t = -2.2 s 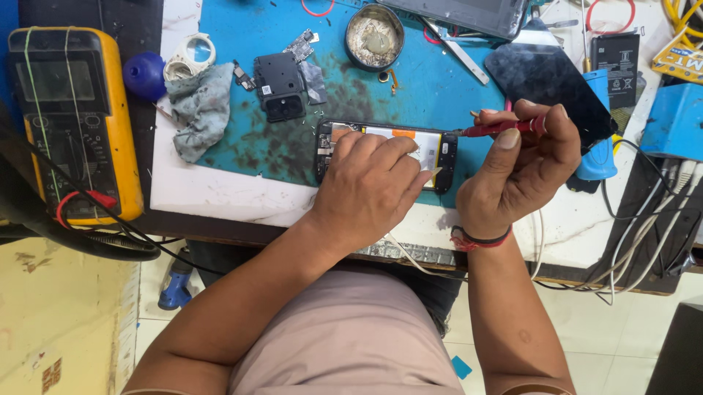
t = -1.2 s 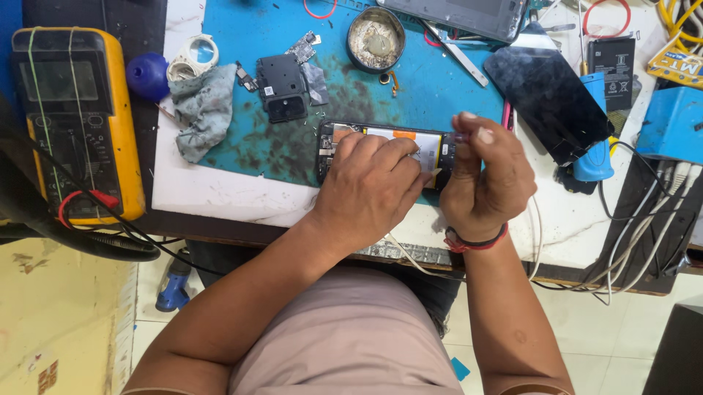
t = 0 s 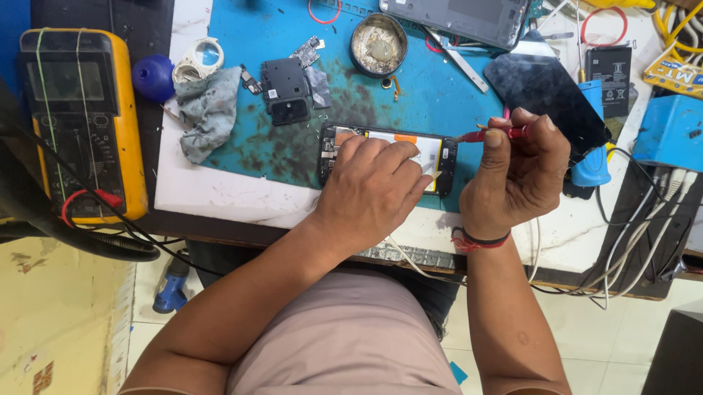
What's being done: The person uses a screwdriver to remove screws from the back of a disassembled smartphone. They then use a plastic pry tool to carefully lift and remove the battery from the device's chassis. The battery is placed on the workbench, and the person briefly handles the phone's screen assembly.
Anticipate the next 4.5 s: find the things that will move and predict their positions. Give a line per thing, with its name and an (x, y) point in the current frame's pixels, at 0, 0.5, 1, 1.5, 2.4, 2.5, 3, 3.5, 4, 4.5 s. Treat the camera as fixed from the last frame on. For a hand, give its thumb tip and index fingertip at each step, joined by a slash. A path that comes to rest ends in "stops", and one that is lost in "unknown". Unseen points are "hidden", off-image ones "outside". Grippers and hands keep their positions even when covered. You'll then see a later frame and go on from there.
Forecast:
red precision screwdriver: (495, 135) (477, 141) (470, 129) (467, 127) (478, 122) (487, 119) (485, 122) (486, 128) (482, 124) (518, 151)
left hand: (428, 183)/(413, 173) (427, 185)/(414, 173) (425, 182)/(413, 173) (347, 131)/(344, 86) (479, 134)/(467, 103) (476, 131)/(482, 104) (477, 136)/(464, 108) (440, 180)/(422, 169) (425, 183)/(420, 164) (420, 187)/(421, 175)
right hand: (496, 134)/(541, 118) (463, 132)/(489, 130) (476, 110)/(491, 107) (479, 120)/(494, 100) (497, 158)/(494, 104) (495, 160)/(490, 107) (499, 154)/(504, 102) (502, 126)/(524, 101) (493, 121)/(530, 95) (523, 157)/(577, 138)

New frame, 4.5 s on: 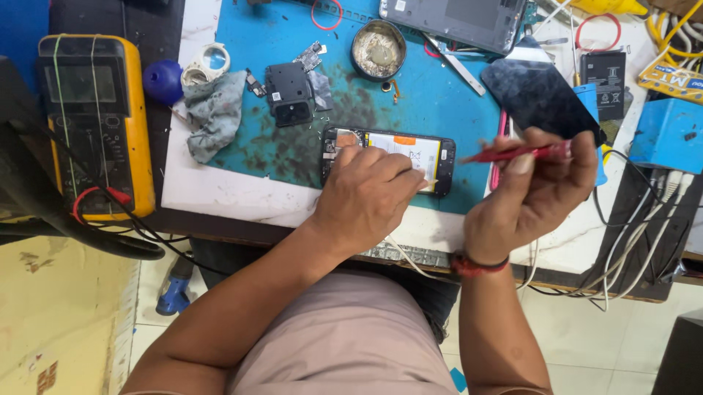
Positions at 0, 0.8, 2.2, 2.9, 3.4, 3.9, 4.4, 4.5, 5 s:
red precision screwdriver: (516, 154) (513, 153) (487, 151) (487, 151) (486, 152) (494, 154) (509, 178) (506, 174) (491, 180)
left hand: (421, 189)/(421, 177) (414, 193)/(423, 182) (396, 174)/(397, 162) (433, 214)/(428, 191) (433, 214)/(428, 193) (433, 215)/(432, 191) (437, 212)/(424, 202) (435, 213)/(422, 205) (435, 213)/(420, 207)
right hand: (522, 159)/(573, 140) (515, 155)/(562, 141) (476, 142)/(495, 134) (504, 149)/(514, 131) (503, 154)/(520, 131) (510, 156)/(551, 137) (523, 181)/(567, 170) (516, 183)/(557, 171) (486, 178)/(520, 177)

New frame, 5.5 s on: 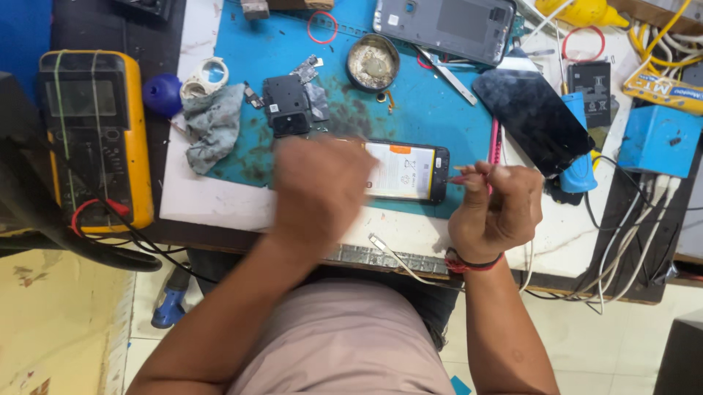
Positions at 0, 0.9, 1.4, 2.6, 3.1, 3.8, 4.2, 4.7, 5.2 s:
red precision screwdriver: (475, 178) (477, 173) (479, 166) (487, 168) (483, 169) (463, 164) (465, 164) stops
left hand: (366, 175)/(370, 165) (402, 217)/(396, 201) (399, 216)/(394, 199) (398, 218)/(396, 207) (399, 217)/(395, 205) (400, 220)/(397, 208) (336, 139)/(326, 105) (417, 209)/(411, 194) (416, 210)/(413, 191)
right hand: (474, 171)/(492, 162) (496, 174)/(508, 153) (493, 176)/(513, 149) (493, 173)/(529, 157) (489, 175)/(525, 161) (466, 154)/(486, 143) (474, 165)/(486, 147) (488, 166)/(502, 143) (478, 166)/(497, 140)

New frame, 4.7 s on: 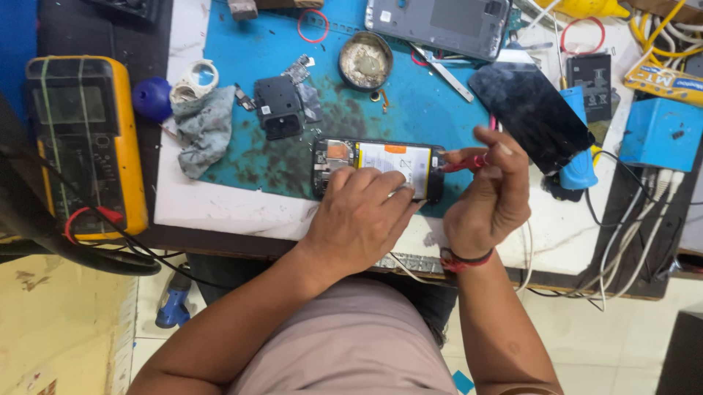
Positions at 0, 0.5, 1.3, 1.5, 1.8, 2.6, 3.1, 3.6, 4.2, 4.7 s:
red precision screwdriver: (467, 163) (465, 160) (422, 129) (429, 133) (428, 120) (479, 184) (495, 201) (484, 212) stops
left hand: (415, 210)/(408, 195) (413, 212)/(410, 192) (423, 252)/(409, 207) (419, 240)/(411, 208) (421, 236)/(410, 204) (412, 209)/(405, 201) (414, 218)/(411, 200) stops
right hand: (486, 166)/(500, 143) (476, 167)/(495, 140) (435, 156)/(434, 142) (457, 148)/(467, 127) (422, 133)/(421, 106) (490, 186)/(495, 180) (485, 202)/(546, 199) (472, 214)/(526, 218) (469, 217)/(517, 222) (471, 218)/(515, 223)

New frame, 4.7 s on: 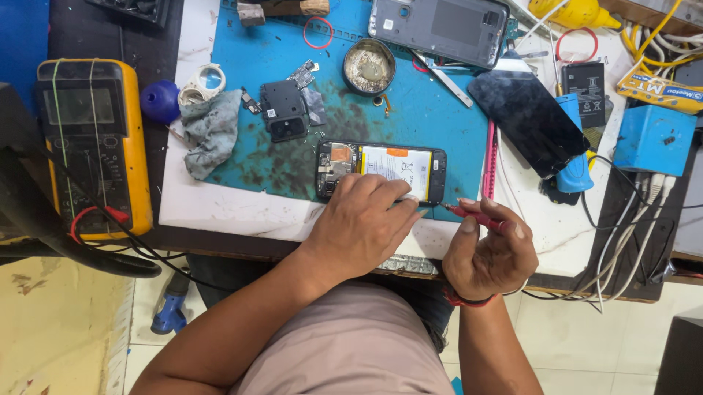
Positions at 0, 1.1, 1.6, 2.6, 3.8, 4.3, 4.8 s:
red precision screwdriver: (481, 218) (472, 211) (469, 208) (472, 201) (490, 203) (484, 205) (478, 204)
right hand: (472, 220)/(515, 224) (466, 207)/(487, 207) (482, 213)/(498, 202) (489, 211)/(503, 194) (519, 214)/(540, 205) (511, 214)/(531, 206) (504, 215)/(520, 207)

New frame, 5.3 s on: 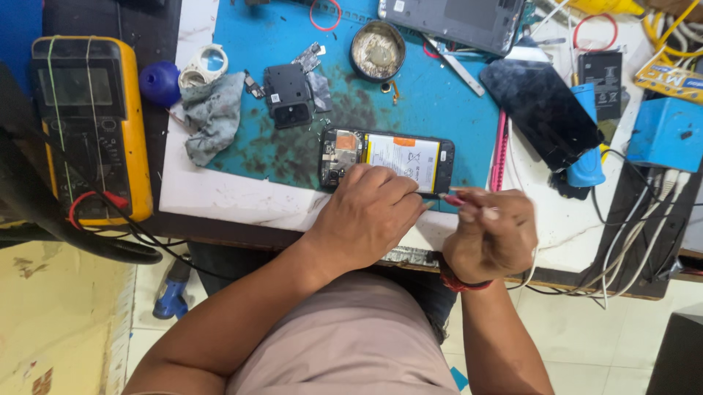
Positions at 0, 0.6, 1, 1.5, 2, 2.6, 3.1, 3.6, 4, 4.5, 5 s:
red precision screwdriver: (465, 205) (459, 206) (467, 204) (464, 196) (467, 198) (470, 195) (469, 190) (507, 194) (509, 193) (485, 149) (490, 154)
left hand: (421, 214)/(413, 204) (390, 203)/(400, 200) (341, 144)/(335, 135) (411, 219)/(406, 181) (411, 217)/(407, 180) (411, 218)/(408, 181) (411, 218)/(407, 182) (419, 211)/(413, 192) (414, 203)/(416, 193) (381, 176)/(372, 137) (397, 196)/(388, 151)
right hand: (464, 204)/(479, 206) (455, 205)/(475, 203) (462, 201)/(480, 196) (475, 198)/(490, 185) (484, 206)/(495, 188) (472, 198)/(500, 183) (473, 196)/(508, 180) (523, 202)/(573, 196) (519, 199)/(574, 192) (477, 145)/(489, 122) (514, 145)/(523, 148)

